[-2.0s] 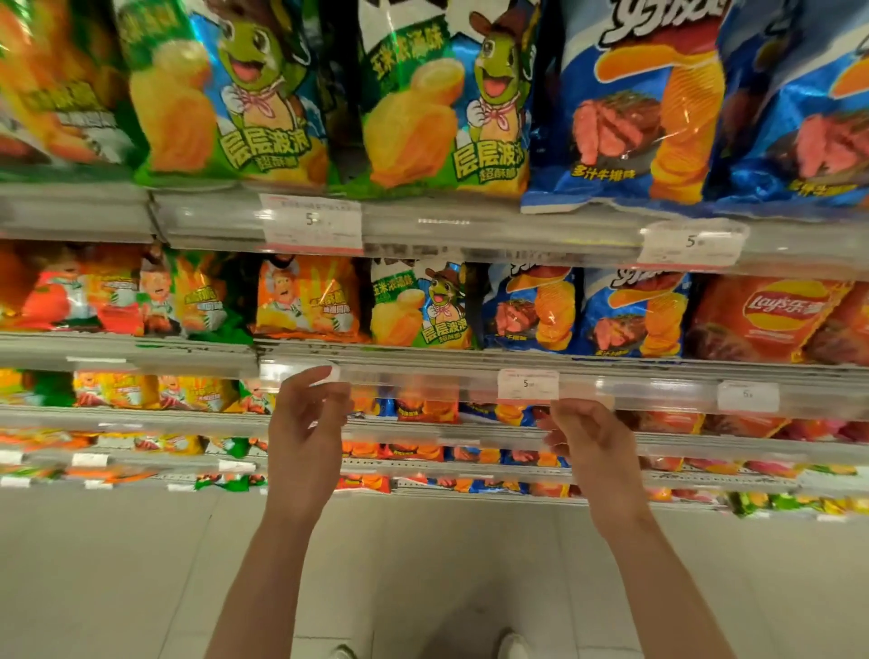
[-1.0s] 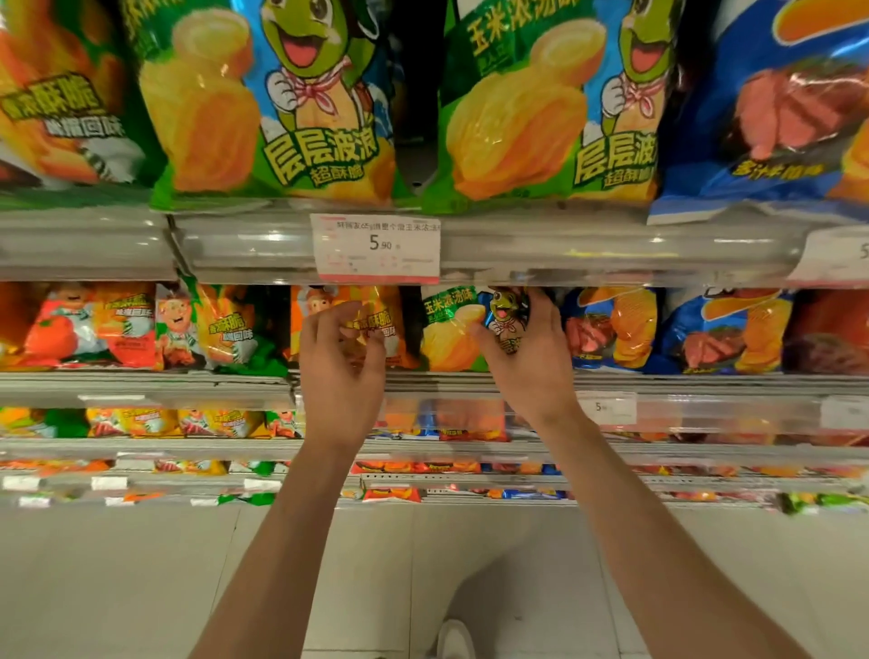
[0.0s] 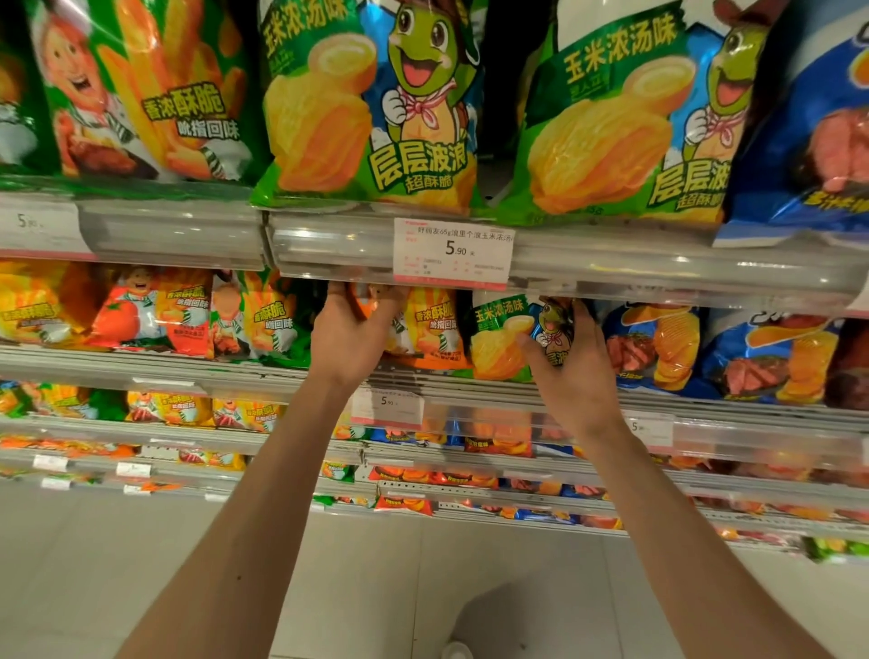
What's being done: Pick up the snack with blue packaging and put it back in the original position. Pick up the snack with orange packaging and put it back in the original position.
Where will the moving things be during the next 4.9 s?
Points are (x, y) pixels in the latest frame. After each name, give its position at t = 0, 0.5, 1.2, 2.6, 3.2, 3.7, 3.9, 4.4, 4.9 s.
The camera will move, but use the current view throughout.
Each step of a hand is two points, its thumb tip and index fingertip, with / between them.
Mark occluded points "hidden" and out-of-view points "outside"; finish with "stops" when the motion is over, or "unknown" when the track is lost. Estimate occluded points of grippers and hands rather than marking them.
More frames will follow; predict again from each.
orange potato stick bag: (411, 323) (408, 343) (266, 414) outside outside outside outside outside outside
left hand: (400, 290)/(367, 280) (397, 324)/(350, 304) (266, 446)/(242, 401) outside outside outside outside outside outside
right hand: (521, 333)/(574, 298) (520, 333)/(569, 301) (477, 436)/(477, 430) outside outside outside outside outside outside

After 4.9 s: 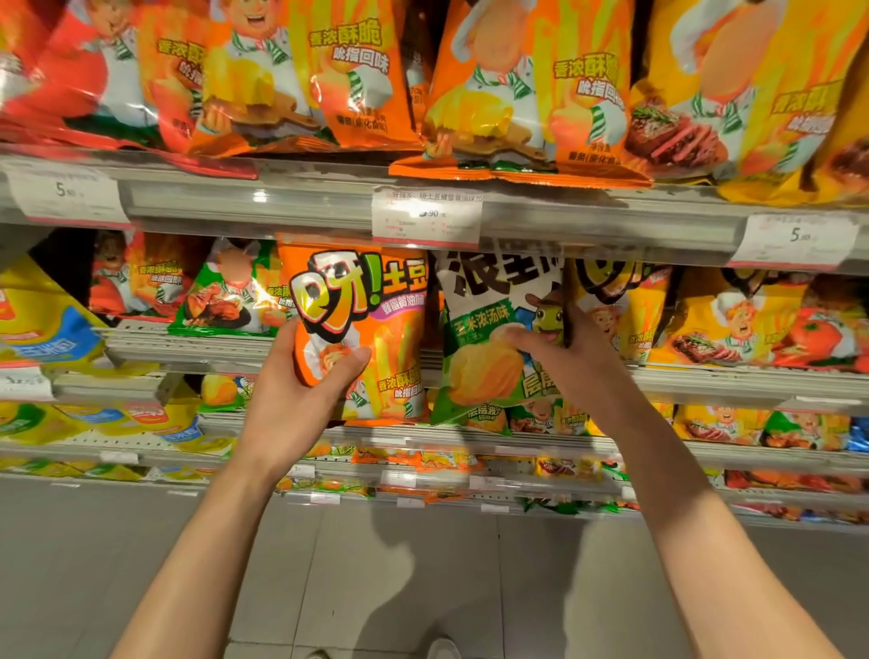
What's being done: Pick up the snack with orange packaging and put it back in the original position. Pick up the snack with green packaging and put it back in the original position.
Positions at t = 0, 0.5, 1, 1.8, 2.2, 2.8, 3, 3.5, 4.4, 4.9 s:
orange potato stick bag: (358, 333) (357, 334) (442, 335) (480, 301) (477, 303) (472, 302) (472, 302) (472, 302) (472, 302) hidden
green and white corn chip bag: (500, 333) (505, 349) (610, 371) (615, 365) (598, 368) (581, 378) (587, 393) (687, 466) outside outside
left hand: (365, 351)/(340, 315) (366, 356)/(343, 322) (457, 343)/(434, 308) (492, 280)/(452, 253) (501, 303)/(471, 281) (480, 318)/(441, 280) (463, 338)/(439, 303) (495, 416)/(485, 385) outside outside
right hand: (506, 326)/(522, 302) (503, 329)/(522, 308) (609, 392)/(633, 352) (617, 378)/(645, 351) (600, 378)/(632, 348) (580, 382)/(610, 353) (592, 400)/(620, 368) (698, 470)/(715, 444) outside outside

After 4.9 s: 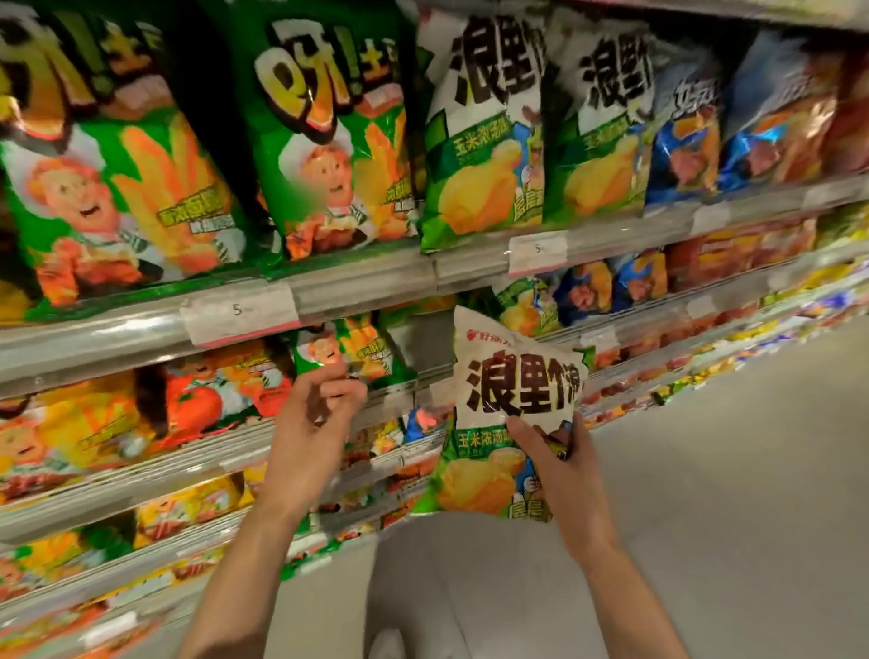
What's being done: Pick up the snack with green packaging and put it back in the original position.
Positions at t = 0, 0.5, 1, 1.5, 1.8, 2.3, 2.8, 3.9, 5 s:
green and white corn chip bag: (509, 419) (516, 383) (477, 360) (458, 331) (449, 326) (441, 314) (447, 315) stops
left hand: (360, 387)/(353, 372) (410, 381)/(397, 370) (389, 352)/(353, 331) (387, 350)/(366, 324) (436, 357)/(387, 321) (421, 340)/(380, 323) (417, 348)/(376, 327) (362, 376)/(343, 356) (50, 507)/(49, 494)
right hand: (510, 429)/(526, 403) (526, 382)/(533, 359) (489, 352)/(490, 333) (464, 303)/(473, 304) (457, 302)/(465, 292) (450, 316)/(457, 284) (441, 334)/(458, 276) (456, 369)/(460, 343) (321, 422)/(314, 423)

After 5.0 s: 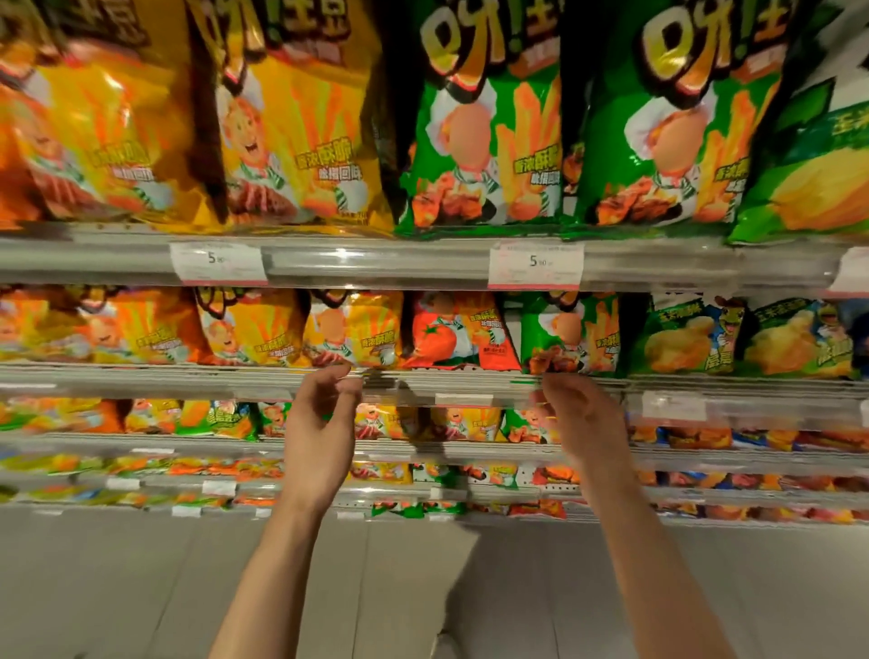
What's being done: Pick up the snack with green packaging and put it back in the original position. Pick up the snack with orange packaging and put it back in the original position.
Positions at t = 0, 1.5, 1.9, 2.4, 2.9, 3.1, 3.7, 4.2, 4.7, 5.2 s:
red tomato potato stick bag: (459, 333) (455, 343) (469, 358) (466, 378) (397, 430) (296, 460) outside outside outside outside
left hand: (354, 378)/(353, 369) (395, 334)/(389, 319) (441, 353)/(428, 316) (434, 396)/(421, 350) (251, 459)/(248, 427) (45, 543)/(42, 505) outside outside outside outside
right hand: (545, 388)/(540, 386) (473, 330)/(487, 320) (484, 343)/(495, 346) (471, 358)/(486, 351) (392, 436)/(416, 405) (276, 475)/(312, 439) outside outside outside outside

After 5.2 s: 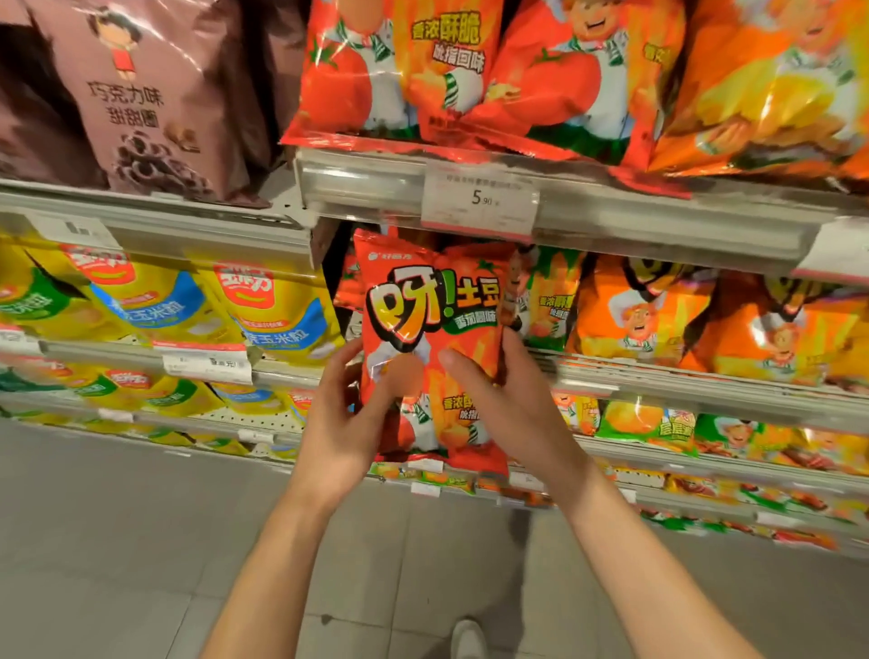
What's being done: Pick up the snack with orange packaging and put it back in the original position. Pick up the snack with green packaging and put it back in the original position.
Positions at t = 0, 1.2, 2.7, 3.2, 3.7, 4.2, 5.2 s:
red tomato potato stick bag: (434, 351) (407, 325) (517, 298) (510, 293) stops
green chicken potato stick bag: (546, 296) (526, 290) (667, 375) (659, 374) (649, 384) (733, 482) outside
left hand: (403, 368)/(381, 338) (380, 322)/(351, 295) (499, 263)/(480, 266) (509, 260)/(467, 255) (509, 282)/(462, 259) (485, 423)/(475, 401) outside
right hand: (447, 354)/(460, 327) (526, 257)/(550, 261) (658, 407)/(684, 402) (650, 411)/(668, 378) (636, 417)/(650, 379) (698, 512)/(721, 482) outside

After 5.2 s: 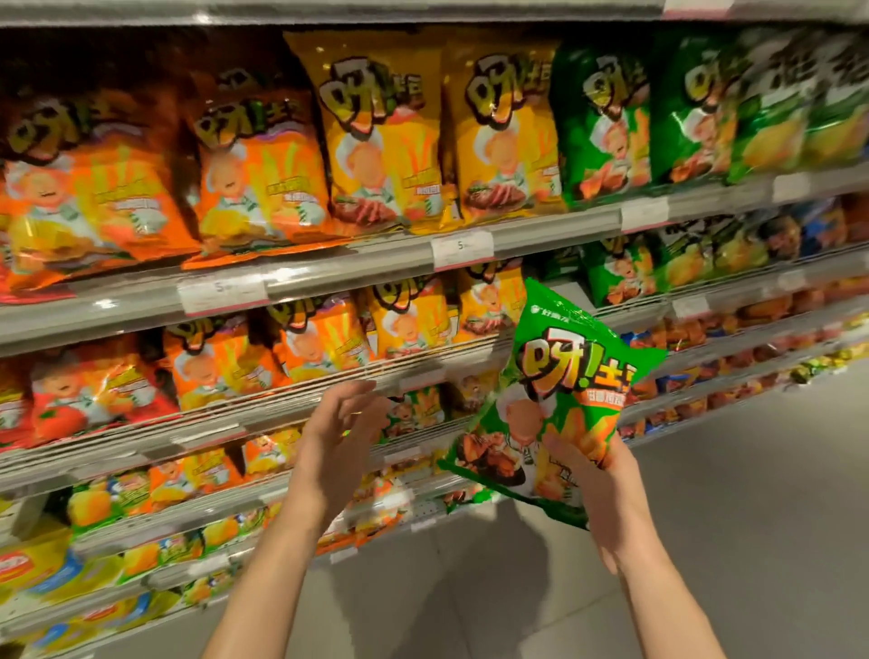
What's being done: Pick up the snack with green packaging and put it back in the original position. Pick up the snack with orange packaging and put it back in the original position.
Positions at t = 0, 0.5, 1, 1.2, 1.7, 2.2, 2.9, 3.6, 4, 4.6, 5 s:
green chicken potato stick bag: (550, 405) (639, 328) (658, 318) (648, 325) (591, 292) (563, 279) (563, 280) (562, 281) (562, 281) hidden hidden
left hand: (393, 407)/(388, 387) (511, 304)/(505, 300) (540, 293)/(537, 288) (546, 300)/(536, 296) (522, 300)/(488, 278) (518, 301)/(487, 276) (517, 304)/(487, 279) (498, 378)/(490, 368) (343, 491)/(325, 486) (64, 562)/(47, 551) (1, 526)/outside
right hand: (540, 428)/(555, 401) (630, 351)/(639, 342) (656, 349)/(663, 348) (657, 354)/(688, 352) (597, 295)/(594, 282) (571, 269)/(573, 254) (556, 297)/(573, 250) (595, 346)/(596, 342) (481, 408)/(479, 408) (274, 425)/(267, 431) (211, 413)/(208, 417)

